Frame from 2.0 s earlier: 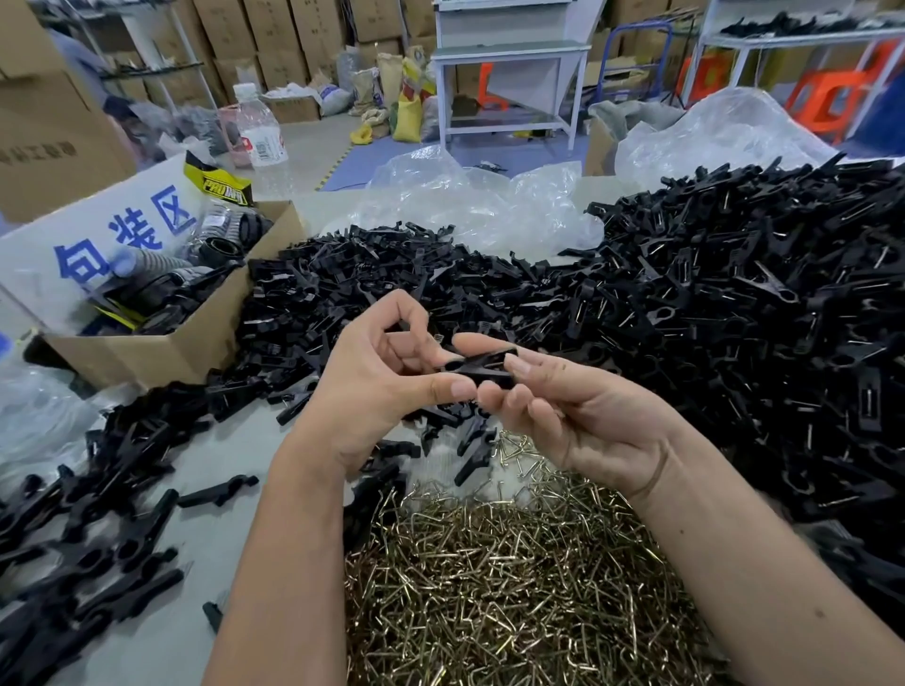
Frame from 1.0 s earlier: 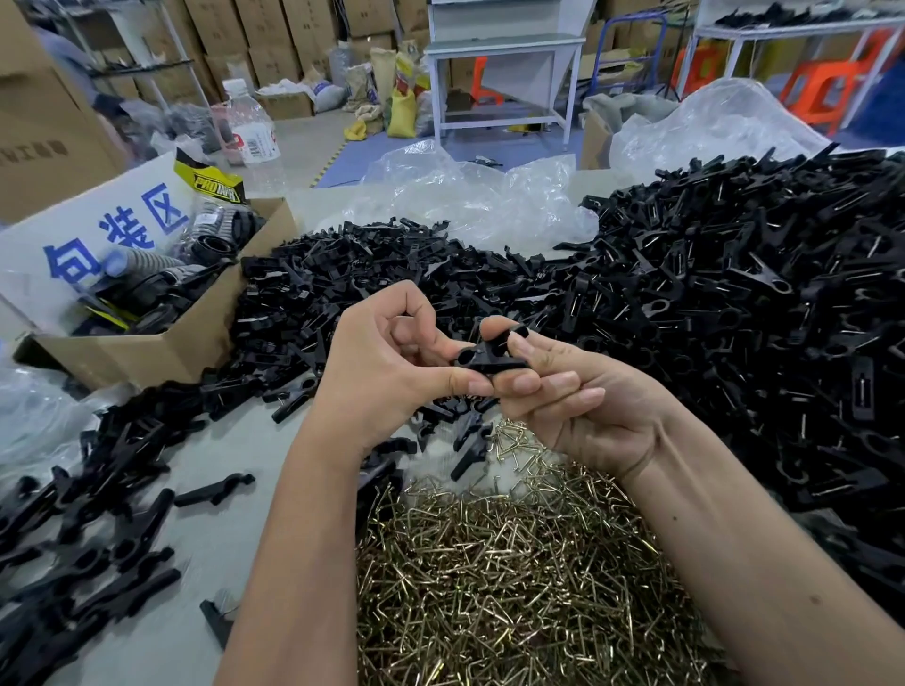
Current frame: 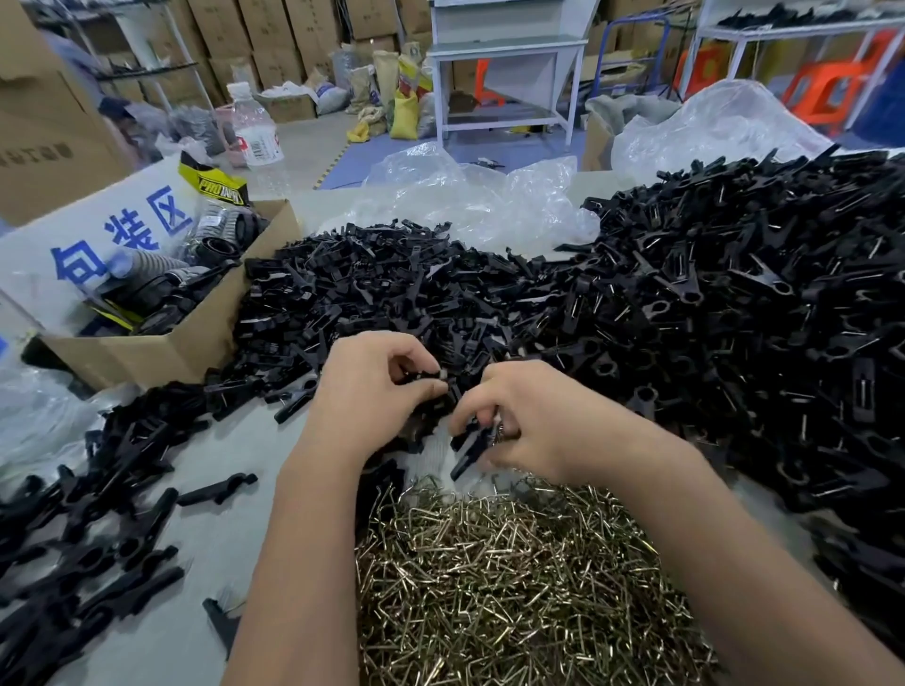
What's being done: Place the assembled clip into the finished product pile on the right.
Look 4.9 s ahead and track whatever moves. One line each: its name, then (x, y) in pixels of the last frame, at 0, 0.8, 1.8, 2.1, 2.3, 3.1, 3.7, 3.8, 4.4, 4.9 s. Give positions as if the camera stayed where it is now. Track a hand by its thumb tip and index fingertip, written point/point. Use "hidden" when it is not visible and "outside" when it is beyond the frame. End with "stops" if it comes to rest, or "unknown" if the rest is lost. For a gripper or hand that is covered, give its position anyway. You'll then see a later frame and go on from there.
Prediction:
black plastic spring clip: (421, 379) (423, 313) (486, 334) (493, 333) (500, 340) (487, 346) (499, 362) (500, 368) (454, 333) (468, 335)
black plastic clip half: (474, 450) (485, 331) (512, 337) hidden hidden hidden hidden hidden hidden hidden
brass wire spring: hidden hidden hidden hidden hidden hidden hidden hidden (513, 435) (515, 394)
left hand: (447, 386)/(437, 377) (429, 315)/(419, 314) (468, 337)/(481, 314) (472, 338)/(479, 320) (487, 342)/(486, 328) (488, 342)/(482, 316) (499, 392)/(478, 354) (502, 399)/(491, 355) (448, 343)/(437, 332) (463, 351)/(449, 331)
right hand: (477, 460)/(443, 437) (507, 349)/(489, 324) (502, 331)/(505, 324) (503, 329)/(510, 324) (500, 333)/(507, 324) (503, 349)/(481, 326) (498, 385)/(492, 359) (501, 390)/(504, 353) (496, 458)/(488, 429) (513, 387)/(521, 382)

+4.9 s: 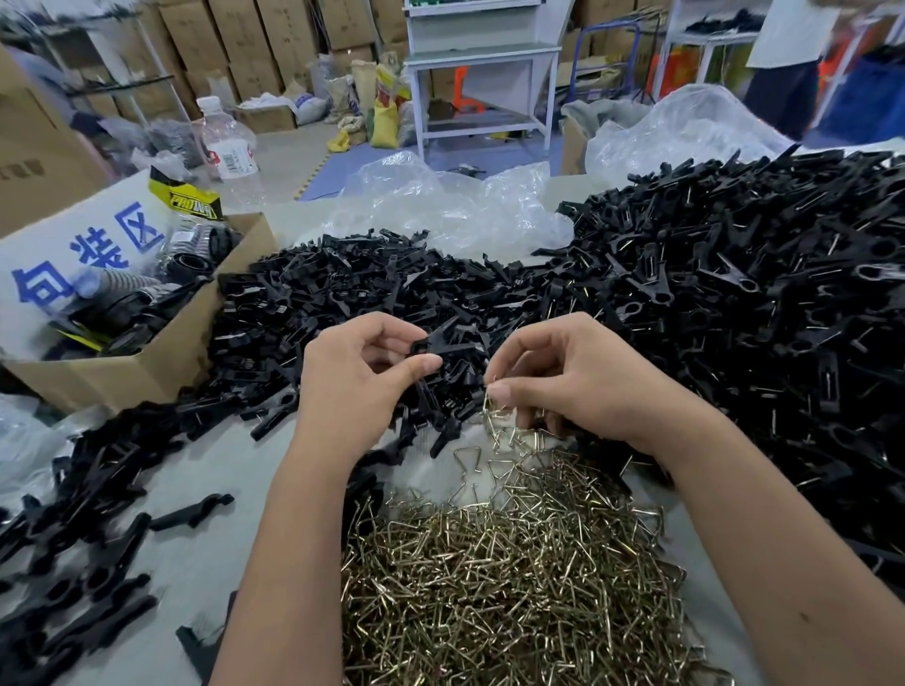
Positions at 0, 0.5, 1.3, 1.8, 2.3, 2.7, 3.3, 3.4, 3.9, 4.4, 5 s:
black plastic spring clip: (443, 344) (442, 336) (443, 312) (429, 307) (430, 313) (446, 334) (473, 351) (473, 350) (468, 357) (464, 332) (464, 335)
brass wire spring: (491, 402) (495, 367) (476, 354) (484, 359) (491, 397) (489, 376) (486, 344) (486, 342) (499, 351) hidden hidden
left hand: (439, 360)/(424, 340) (436, 354)/(422, 337) (438, 334)/(427, 321) (424, 328)/(415, 318) (428, 332)/(415, 323) (448, 355)/(431, 333) (463, 377)/(452, 345) (465, 377)/(454, 347) (471, 380)/(452, 347) (473, 367)/(449, 338) (448, 339)/(449, 332)
right hand: (488, 395)/(496, 389) (503, 358)/(493, 355) (483, 359)/(463, 342) (479, 363)/(495, 349) (497, 386)/(484, 387) (553, 379)/(527, 406) (490, 347)/(499, 345) (490, 346)/(499, 345) (503, 348)/(512, 339) (465, 356)/(460, 349) (469, 355)/(462, 354)

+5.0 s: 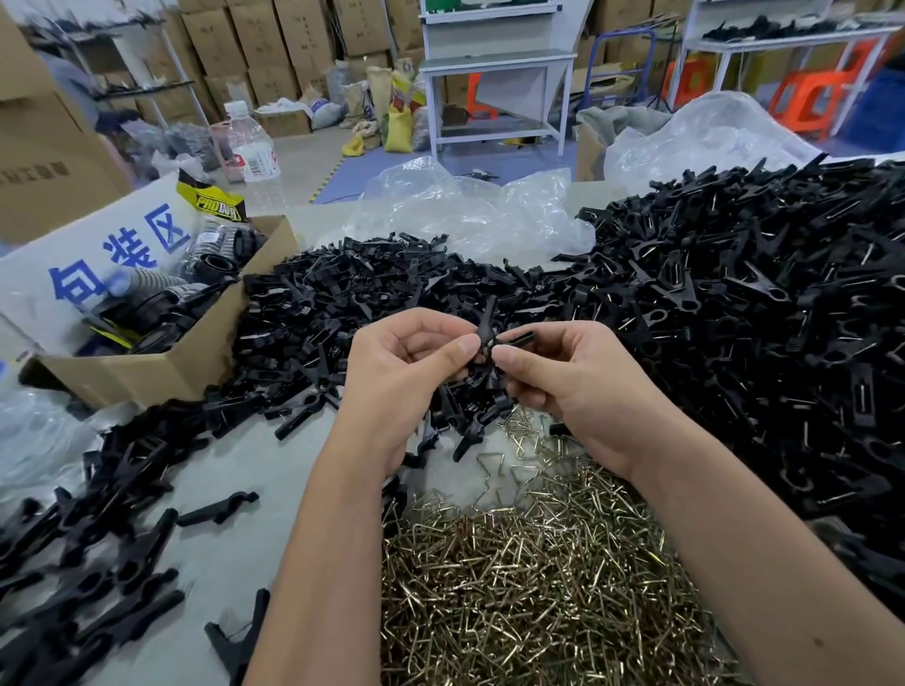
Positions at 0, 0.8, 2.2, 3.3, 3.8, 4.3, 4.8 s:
black plastic spring clip: (491, 339) (492, 344) (510, 359) (505, 370) (502, 371) hidden hidden
left hand: (475, 342)/(476, 336) (488, 372)/(483, 339) (504, 387)/(500, 334) (496, 396)/(462, 357) (495, 400)/(460, 362) (499, 412)/(472, 381) (461, 417)/(450, 404)
right hand: (495, 359)/(488, 358) (504, 369)/(493, 370) (519, 351)/(500, 358) (528, 354)/(499, 350) (521, 356)/(495, 351) (581, 279)/(575, 255) (497, 409)/(480, 391)

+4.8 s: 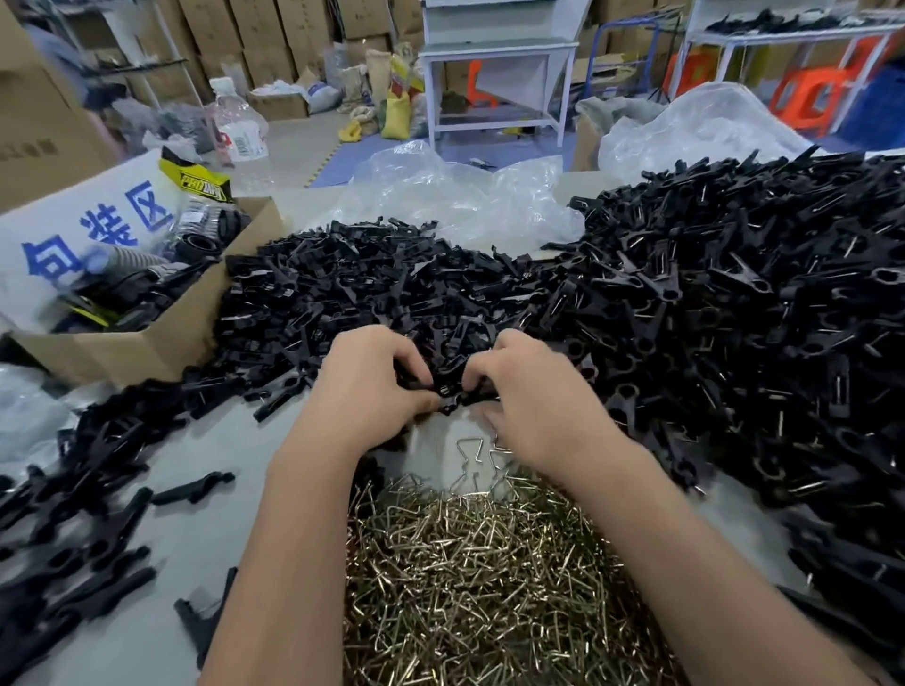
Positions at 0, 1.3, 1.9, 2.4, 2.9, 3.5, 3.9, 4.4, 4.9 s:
black plastic spring clip: (431, 392) (470, 334) (471, 335) (477, 345) (414, 310) (408, 292) (462, 324) (476, 348) (469, 336)
brass wire spring: hidden (468, 454) (468, 454) (468, 454) (461, 445) (470, 477) (499, 323) (493, 344) (492, 332)
left hand: (441, 403)/(429, 390) (456, 333)/(469, 295) (464, 339)/(470, 295) (470, 342)/(474, 309) (417, 318)/(399, 299) (413, 316)/(384, 295) (455, 359)/(440, 323) (469, 373)/(462, 337) (460, 361)/(454, 318)
right hand: (477, 396)/(460, 377) (492, 323)/(470, 308) (486, 330)/(486, 338) (496, 343)/(484, 349) (460, 439)/(452, 430) (458, 459)/(460, 460) (504, 318)/(505, 314) (483, 345)/(500, 342) (491, 342)/(491, 332)

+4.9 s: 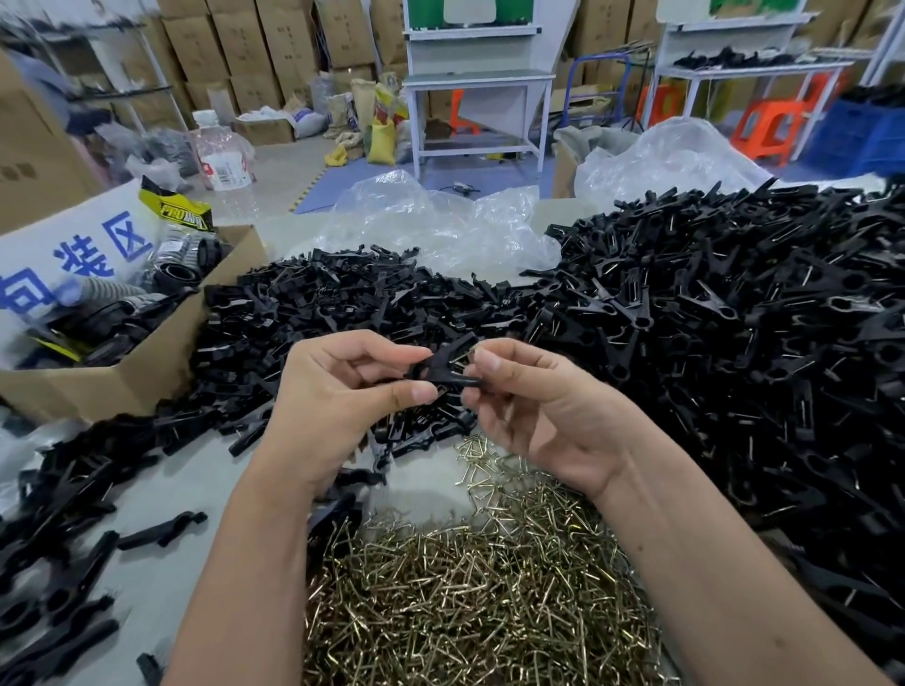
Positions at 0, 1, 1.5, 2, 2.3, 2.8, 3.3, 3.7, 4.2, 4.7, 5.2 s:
black plastic spring clip: (445, 368) (463, 376) hidden hidden hidden hidden hidden hidden hidden hidden hidden
black plastic spring clip: hidden hidden hidden (395, 424) (393, 357) (423, 352) (448, 366) (453, 371) (456, 379) (458, 375) (399, 364)
black plastic clip half: hidden hidden hidden (460, 439) (437, 381) (472, 359) (477, 363) (487, 368) (492, 383) hidden hidden
left hand: (437, 393)/(431, 350) (451, 401)/(422, 360) (446, 452)/(433, 421) (414, 431)/(404, 418) (404, 369)/(385, 358) (434, 366)/(418, 355) (436, 374)/(441, 363) (458, 377)/(453, 369) (462, 382)/(452, 373) (467, 385)/(448, 345) (411, 376)/(382, 361)
right hand: (467, 373)/(468, 363) (482, 375)/(455, 361) (560, 316)/(576, 254) (451, 441)/(444, 420) (449, 393)/(434, 363) (468, 361)/(453, 356) (474, 354)/(452, 347) (482, 348)/(460, 333) (472, 348)/(477, 349) (472, 365)/(461, 358) (462, 455)/(477, 454)

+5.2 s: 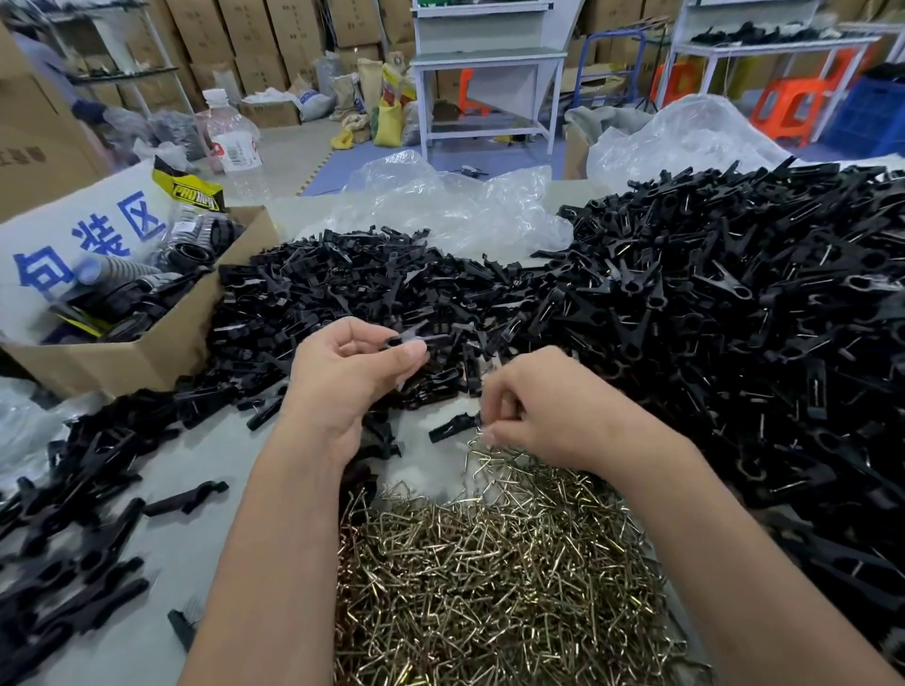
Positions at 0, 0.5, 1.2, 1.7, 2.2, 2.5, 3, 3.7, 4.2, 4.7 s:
black plastic spring clip: (413, 341) (415, 326) (448, 341) (457, 346) (459, 353) (460, 350) (454, 337) (477, 341) (492, 339) hidden
brass wire spring: (484, 436) (472, 417) (492, 337) (493, 351) (484, 356) (480, 348) (473, 327) hidden hidden hidden
left hand: (425, 352)/(396, 338) (423, 337)/(395, 326) (457, 371)/(432, 336) (462, 374)/(440, 337) (468, 385)/(444, 346) (467, 382)/(445, 343) (466, 361)/(437, 333) (475, 366)/(461, 334) (476, 368)/(471, 332) (445, 403)/(436, 384)
right hand: (475, 431)/(489, 430) (473, 412)/(487, 414) (501, 336)/(486, 327) (482, 341)/(495, 327) (495, 346)/(497, 333) (483, 340)/(501, 331) (486, 333)/(444, 320) (502, 340)/(441, 320) (520, 341)/(477, 322) (581, 277)/(656, 211)

